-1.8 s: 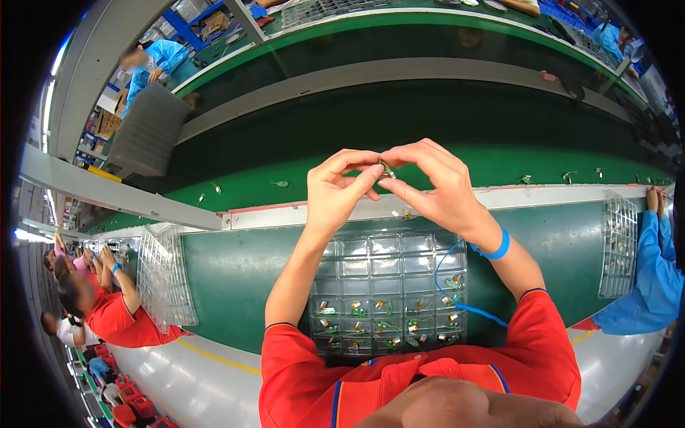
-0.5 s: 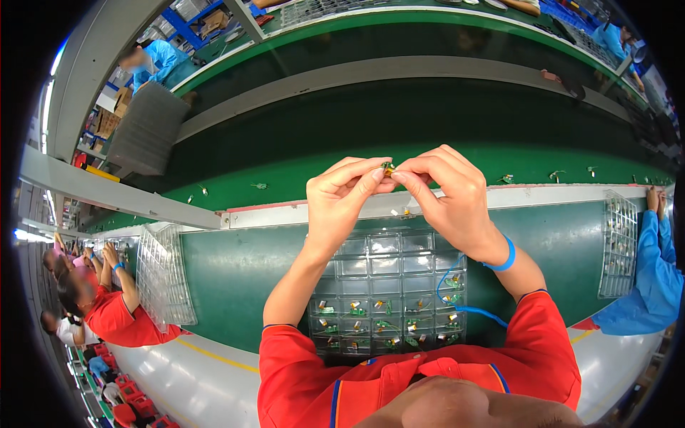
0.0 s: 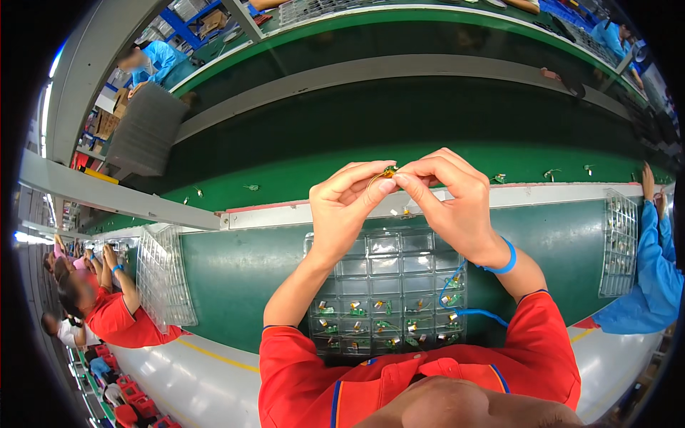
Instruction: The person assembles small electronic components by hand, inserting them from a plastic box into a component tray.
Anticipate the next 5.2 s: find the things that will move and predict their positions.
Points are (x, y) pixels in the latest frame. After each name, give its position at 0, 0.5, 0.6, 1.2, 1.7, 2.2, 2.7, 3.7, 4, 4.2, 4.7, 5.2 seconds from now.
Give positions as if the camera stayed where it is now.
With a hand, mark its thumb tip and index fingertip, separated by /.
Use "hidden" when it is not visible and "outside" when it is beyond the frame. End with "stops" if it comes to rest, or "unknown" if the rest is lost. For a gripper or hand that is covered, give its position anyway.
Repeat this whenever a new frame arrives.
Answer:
small green circuit board with battery: (389, 171) (394, 164) (394, 165) (391, 160) (397, 160) (337, 172) (266, 183) stops
small green circuit board with battery: (499, 178) (499, 178) (499, 178) (499, 178) (474, 177) (460, 176) (450, 176) (404, 185) (398, 193) (402, 188) (409, 186) (412, 183)
left hand: (385, 182)/(388, 164) (370, 171)/(377, 160) (370, 171)/(377, 159) (373, 172)/(377, 159) (369, 166)/(372, 157) (320, 164)/(316, 164) (403, 184)/(400, 174) (386, 177)/(392, 170) (388, 184)/(392, 176) (392, 180)/(398, 172) (397, 189)/(405, 172) (398, 187)/(401, 173)
right hand: (402, 180)/(404, 174) (397, 184)/(403, 165) (394, 185)/(401, 164) (393, 180)/(393, 163) (393, 174)/(393, 161) (418, 163)/(420, 151) (450, 171)/(451, 171) (417, 186)/(416, 176) (417, 202)/(408, 190) (414, 196)/(414, 187) (415, 194)/(416, 187) (410, 194)/(415, 179)

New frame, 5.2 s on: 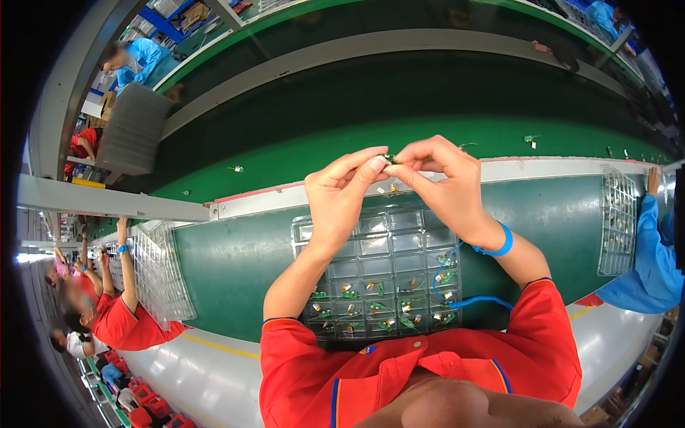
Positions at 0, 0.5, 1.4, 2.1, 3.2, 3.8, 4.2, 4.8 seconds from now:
small green circuit board with battery: (387, 158) (392, 156) (328, 149) (257, 176) stops
small green circuit board with battery: (393, 188) (393, 188) (393, 188) (372, 162) (378, 157) (382, 152) stops
left hand: (381, 164)/(384, 149) (379, 158)/(380, 146) (325, 143)/(320, 131) (368, 157)/(380, 164) (369, 158)/(373, 150) stops
right hand: (394, 171)/(399, 155) (398, 167)/(399, 152) (415, 160)/(416, 147) (390, 173)/(384, 165) (390, 165)/(394, 160) (390, 159)/(389, 157) (392, 165)/(395, 148) (392, 164)/(390, 149)

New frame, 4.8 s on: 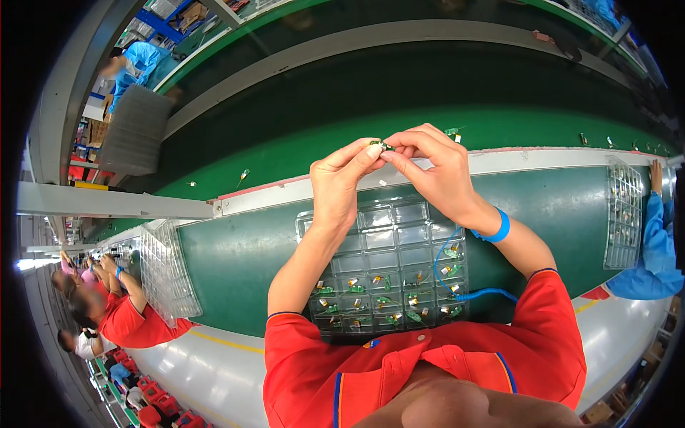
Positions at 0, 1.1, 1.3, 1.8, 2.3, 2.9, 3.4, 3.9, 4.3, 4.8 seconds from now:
small green circuit board with battery: (382, 146) (270, 166) stops
small green circuit board with battery: hidden (340, 140) (374, 147) (367, 149) (371, 156) (378, 148) (377, 148) (379, 149) (380, 151) (370, 151)
left hand: (374, 149)/(375, 138) (340, 146)/(343, 138) (367, 152)/(368, 141) (369, 155)/(372, 139) (368, 153)/(372, 142) (380, 162)/(382, 144) (376, 156)/(376, 143) (372, 153)/(374, 142) (373, 154)/(377, 143) (346, 141)/(348, 139)
right hand: (393, 157)/(391, 142) (383, 154)/(382, 136) (382, 160)/(379, 141) (394, 153)/(388, 141) (396, 165)/(394, 157) (394, 157)/(395, 150) (391, 159)/(393, 147) (389, 159)/(390, 144) (392, 157)/(392, 147) (387, 153)/(381, 151)

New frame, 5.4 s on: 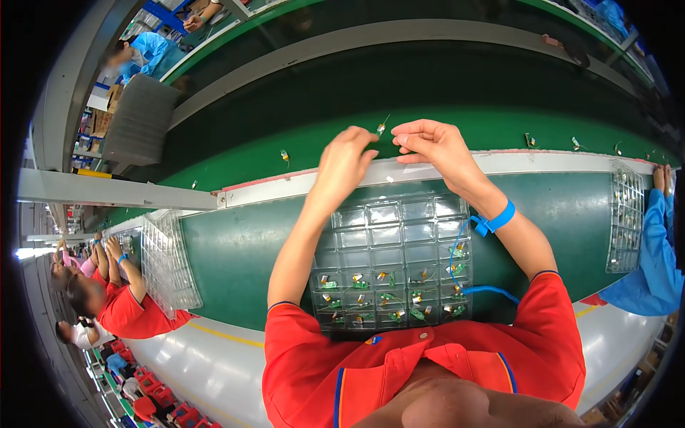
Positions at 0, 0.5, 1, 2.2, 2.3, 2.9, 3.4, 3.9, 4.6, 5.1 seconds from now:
small green circuit board with battery: hidden (349, 149) (394, 138) (392, 139) (392, 139) (401, 139) (407, 141) (403, 146) (361, 148) (329, 151)
small green circuit board with battery: (530, 140) (530, 140) (530, 140) (530, 140) (530, 140) (530, 140) (530, 140) (530, 140) (530, 140) (480, 137)
left hand: (370, 152)/(370, 139) (342, 147)/(343, 141) (383, 143)/(384, 136) (375, 140)/(382, 133) (378, 141)/(382, 133) (388, 149)/(389, 137) (386, 146)/(386, 136) (388, 147)/(390, 142) (392, 125)/(392, 119) (435, 145)/(434, 124)
right hand: (403, 137)/(394, 132) (400, 141)/(396, 135) (402, 146)/(404, 136) (410, 149)/(411, 142) (409, 153)/(410, 145) (407, 151)/(408, 143) (405, 155)/(406, 136) (406, 151)/(404, 141) (455, 131)/(450, 126) (442, 131)/(438, 126)

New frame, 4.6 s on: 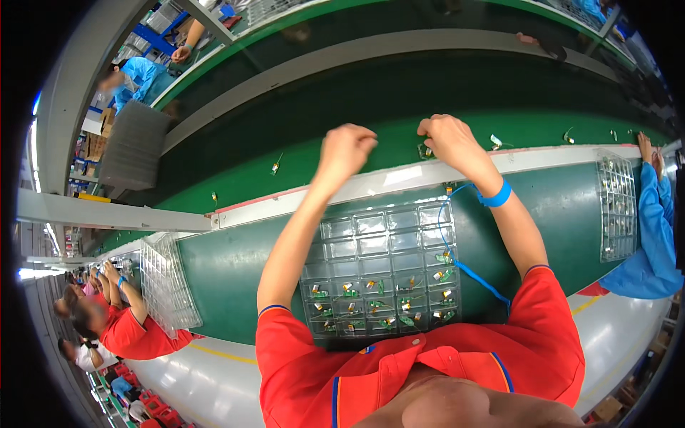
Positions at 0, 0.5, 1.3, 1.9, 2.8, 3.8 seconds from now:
small green circuit board with battery: (294, 182) (244, 197) stops
small green circuit board with battery: (425, 151) (408, 148) (392, 163) (389, 158) stops
left hand: (370, 143)/(369, 137) (410, 159)/(408, 138) (381, 158)/(386, 150) (378, 161)/(382, 151) stops
right hand: (431, 143)/(426, 138) (417, 145)/(413, 139) (403, 172)/(402, 158) (400, 168)/(403, 162) (394, 168)/(395, 150) (397, 161)/(393, 151)

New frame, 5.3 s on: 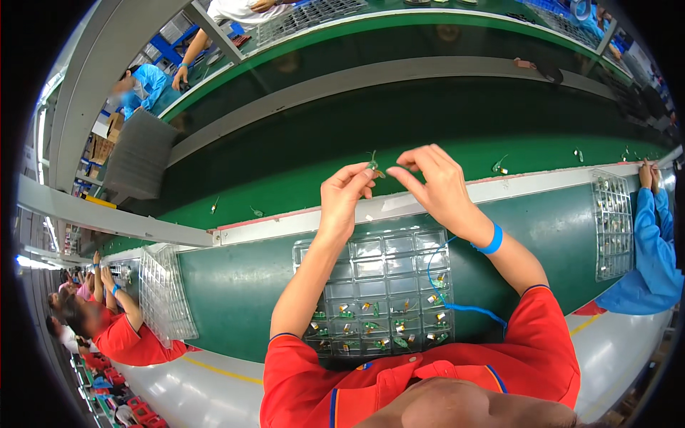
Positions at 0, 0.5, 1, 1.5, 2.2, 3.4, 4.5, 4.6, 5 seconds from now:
small green circuit board with battery: (375, 168) (382, 172) (382, 176) (386, 177) (384, 175) (342, 182) (297, 197) stops
small green circuit board with battery: (499, 167) (499, 167) (499, 167) (499, 167) (499, 167) (499, 167) (362, 202) (364, 201) (374, 191)
left hand: (373, 174)/(375, 168) (380, 180)/(378, 169) (377, 178)/(379, 170) (380, 181)/(384, 173) (377, 179)/(378, 173) (335, 176)/(331, 177) (385, 173)/(389, 175) stops
right hand: (396, 173)/(404, 161) (397, 178)/(395, 165) (399, 184)/(401, 178) (396, 183)/(397, 177) (396, 182)/(398, 167) (437, 167)/(449, 165) (396, 185)/(391, 180) (396, 184)/(391, 178) (402, 184)/(403, 179)

